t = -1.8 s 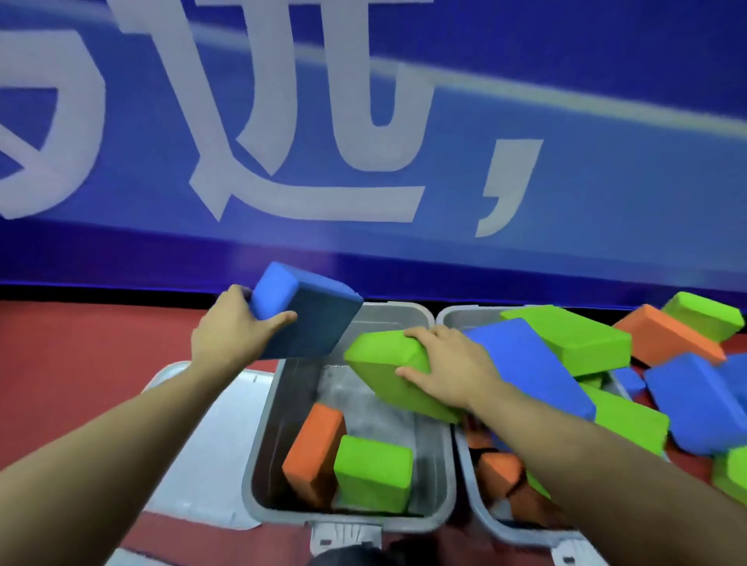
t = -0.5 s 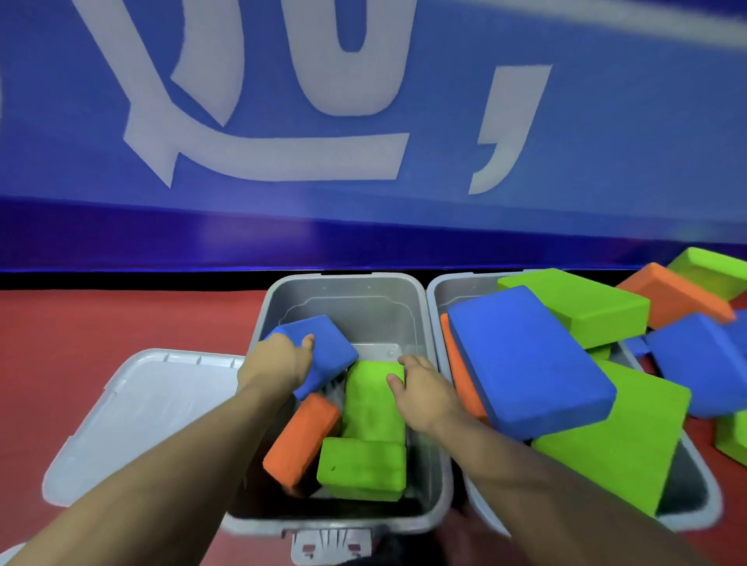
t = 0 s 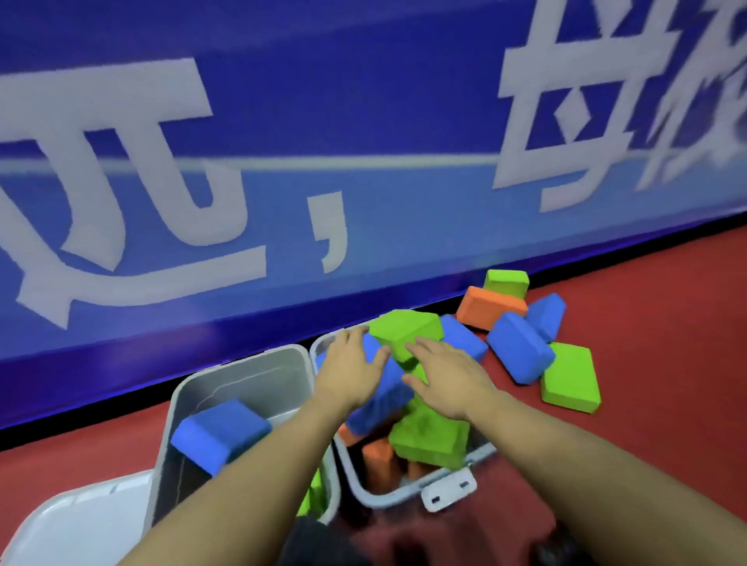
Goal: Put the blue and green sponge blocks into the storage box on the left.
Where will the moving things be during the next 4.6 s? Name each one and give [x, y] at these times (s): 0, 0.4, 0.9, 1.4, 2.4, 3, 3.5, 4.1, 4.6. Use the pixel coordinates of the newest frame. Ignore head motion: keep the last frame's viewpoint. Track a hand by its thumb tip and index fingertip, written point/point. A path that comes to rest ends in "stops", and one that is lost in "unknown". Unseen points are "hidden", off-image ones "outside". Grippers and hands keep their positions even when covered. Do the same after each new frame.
blue sponge block: [463, 337] [463, 337] [463, 337] [467, 336] [483, 330] [445, 307] [178, 350] [209, 396] [261, 412]
blue sponge block: [519, 347] [519, 347] [522, 342] [525, 345] [551, 359] [546, 354] [316, 380] [274, 399] [280, 399]
left hand: [386, 347]/[365, 329] [527, 335]/[501, 321] [479, 338]/[457, 354] [481, 357]/[470, 365] [501, 340]/[493, 357] [432, 318]/[410, 332] [180, 359]/[171, 384] [203, 409]/[176, 415] [269, 423]/[245, 415]
right hand: [403, 373]/[406, 337] [568, 349]/[577, 328] [529, 350]/[548, 335] [530, 354]/[546, 341] [556, 376]/[572, 358] [549, 378]/[587, 336] [335, 383]/[356, 341] [265, 400]/[285, 379] [281, 433]/[289, 420]

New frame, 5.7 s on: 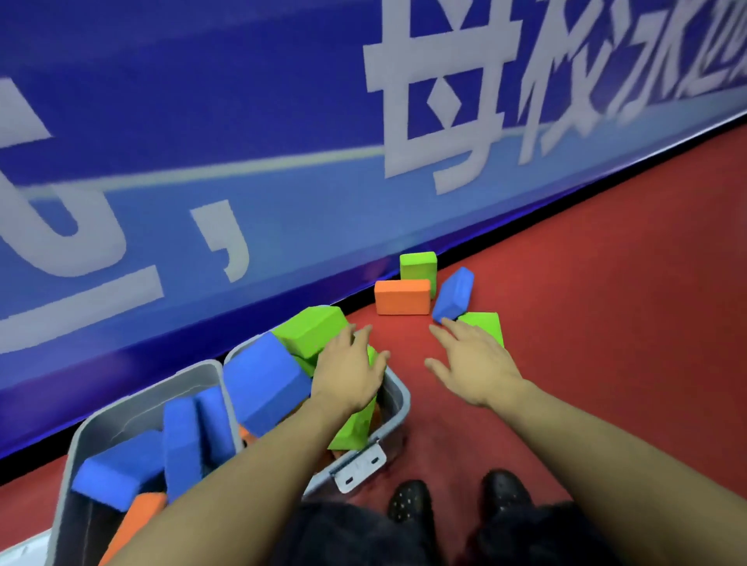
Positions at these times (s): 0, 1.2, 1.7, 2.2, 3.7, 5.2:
blue sponge block: [453, 294] [454, 291] [450, 291] [310, 262] [73, 460] [127, 458]
green sponge block: [483, 327] [478, 348] [498, 332] [425, 308] [163, 418] [169, 410]
left hand: [386, 350]/[366, 325] [461, 308]/[453, 297] [454, 291]/[442, 286] [301, 282]/[274, 275] [37, 477]/[23, 486] [109, 453]/[96, 435]
right hand: [426, 356]/[432, 320] [475, 339]/[500, 341] [487, 330]/[518, 331] [412, 321]/[464, 321] [161, 405]/[163, 412] [176, 428]/[182, 393]

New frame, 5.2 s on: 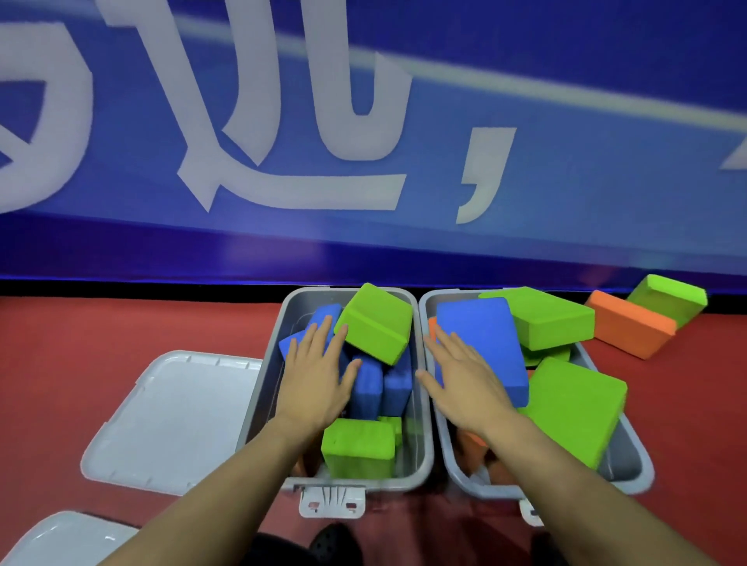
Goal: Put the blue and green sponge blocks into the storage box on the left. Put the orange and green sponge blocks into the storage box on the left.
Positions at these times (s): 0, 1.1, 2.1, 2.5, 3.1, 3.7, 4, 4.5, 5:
orange sponge block: [630, 324] [630, 324] [643, 327] [690, 311] [618, 307] [270, 341] [243, 373] [267, 403] [279, 417]
green sponge block: [669, 299] [669, 299] [689, 311] outside outside [426, 352] [388, 395] [350, 393] [367, 420]
left hand: [358, 357]/[340, 327] [699, 310]/[678, 284] [625, 323]/[623, 302] [675, 308]/[679, 278] [618, 318]/[557, 244] [269, 360]/[227, 374] [239, 376]/[209, 408] [272, 403]/[224, 433] [271, 424]/[250, 437]
right hand: [418, 367]/[426, 329] [740, 320]/outside [690, 322]/[726, 306] [745, 318]/outside outside [411, 361]/[466, 342] [373, 396]/[420, 355] [336, 434]/[364, 377] [363, 462]/[364, 400]

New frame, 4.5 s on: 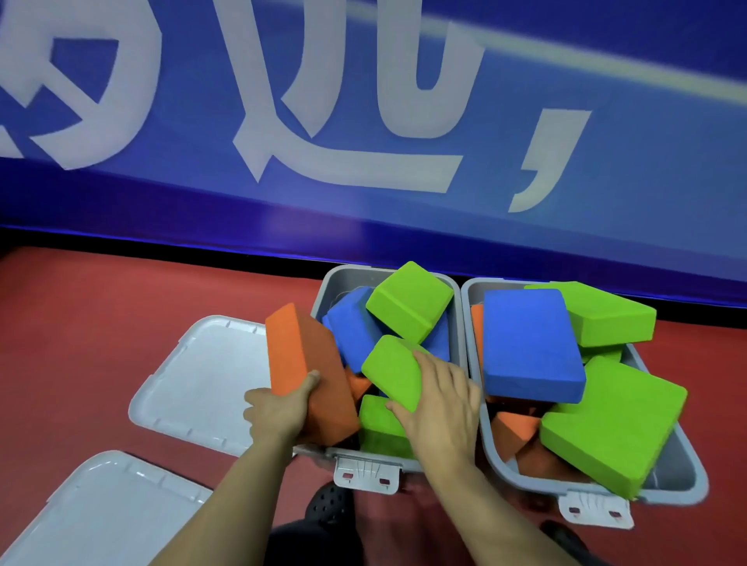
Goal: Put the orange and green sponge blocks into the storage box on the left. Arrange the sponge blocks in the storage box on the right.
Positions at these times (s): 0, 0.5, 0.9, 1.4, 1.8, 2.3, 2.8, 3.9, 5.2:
orange sponge block: [310, 373] [319, 388] stops
green sponge block: [399, 371] [412, 400] [422, 409] [426, 415] stops
blue sponge block: [531, 344] [531, 344] [531, 344] [531, 344] [531, 344] [531, 344] [531, 354] [531, 339] [536, 374]
green sponge block: [614, 425] [614, 425] [614, 425] [614, 425] [614, 425] [614, 425] [600, 446] [716, 430] [609, 316]
orange sponge block: [543, 461] [543, 461] [543, 461] [543, 461] [543, 461] [543, 461] [543, 461] [543, 461] [583, 469]
left hand: [320, 373]/[270, 397] [315, 394]/[292, 404] [343, 376]/[313, 360] [472, 417]/[451, 390] [485, 468]/[478, 421] [496, 466]/[460, 394] [519, 378]/[483, 398] [529, 373]/[509, 380] [565, 373]/[495, 372]
right hand: [383, 410]/[414, 357] [406, 441]/[411, 380] [422, 435]/[446, 390] [513, 482]/[523, 452] [534, 485]/[536, 461] [520, 494]/[516, 493] [617, 444]/[637, 465] outside [597, 462]/[601, 439]

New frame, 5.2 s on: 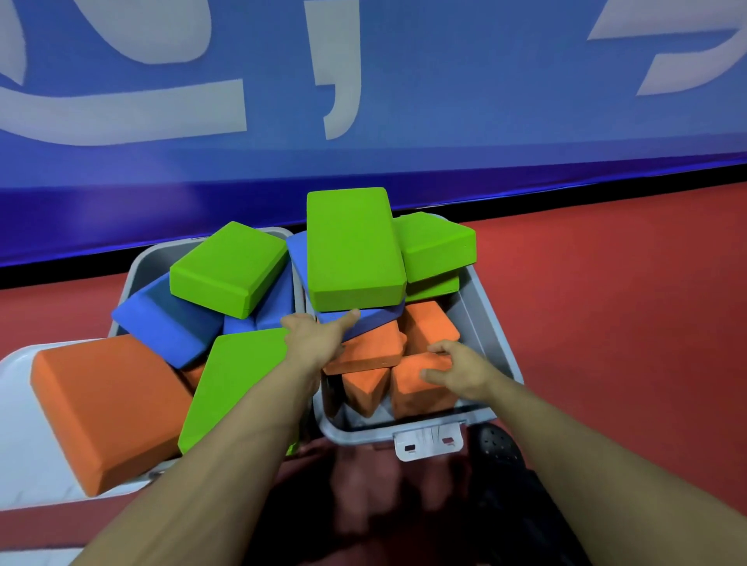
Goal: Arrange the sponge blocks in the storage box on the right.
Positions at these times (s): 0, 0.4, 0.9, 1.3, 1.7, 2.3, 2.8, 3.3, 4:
orange sponge block: [365, 390] [373, 379] [376, 371] [381, 369] [376, 370] [377, 365] [378, 366] [387, 369] [387, 371]
orange sponge block: [365, 349] [365, 349] [365, 349] [365, 349] [365, 349] [356, 330] [355, 329] [362, 325] [365, 335]
left hand: [365, 304]/[316, 321] [383, 395]/[375, 387] [379, 387]/[375, 355] [376, 375]/[360, 367] [378, 380]/[359, 367] [380, 378]/[363, 363] [384, 377]/[364, 356] [357, 395]/[364, 351] [378, 398]/[363, 354]

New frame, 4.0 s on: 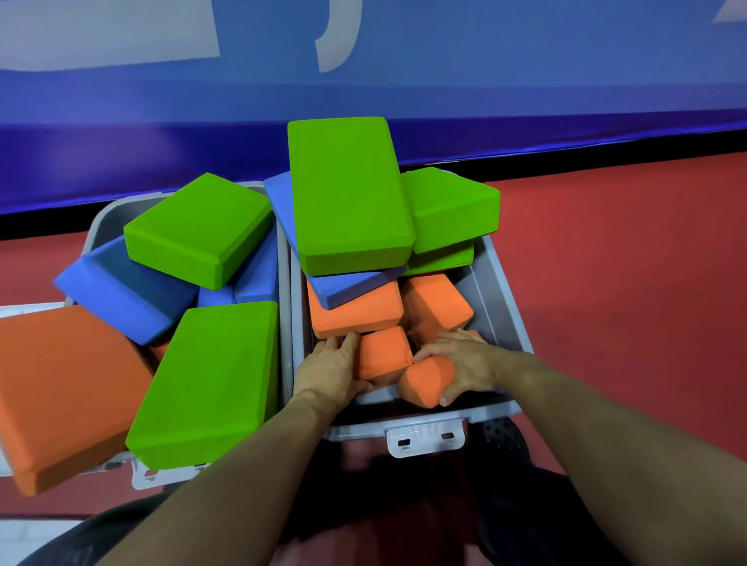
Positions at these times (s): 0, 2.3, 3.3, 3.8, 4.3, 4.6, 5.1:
blue sponge block: [347, 286] [347, 286] [310, 245] [309, 213] [332, 224] [332, 218] [317, 201]
green sponge block: [349, 194] [349, 194] [348, 198] [374, 197] [417, 186] [417, 189] [442, 169]
orange sponge block: [383, 355] [381, 373] [364, 373] stops
orange sponge block: [428, 379] [445, 368] stops
left hand: [371, 386]/[356, 334] [361, 393]/[352, 347] [348, 297]/[330, 302] [321, 285]/[306, 273] [325, 277]/[330, 288] [332, 267]/[315, 277] [301, 233]/[279, 248]
right hand: [441, 405]/[413, 360] [412, 348]/[431, 296] [402, 217]/[400, 240] [415, 212]/[432, 231] [452, 206]/[468, 227] [455, 212]/[470, 228] [469, 194]/[490, 211]

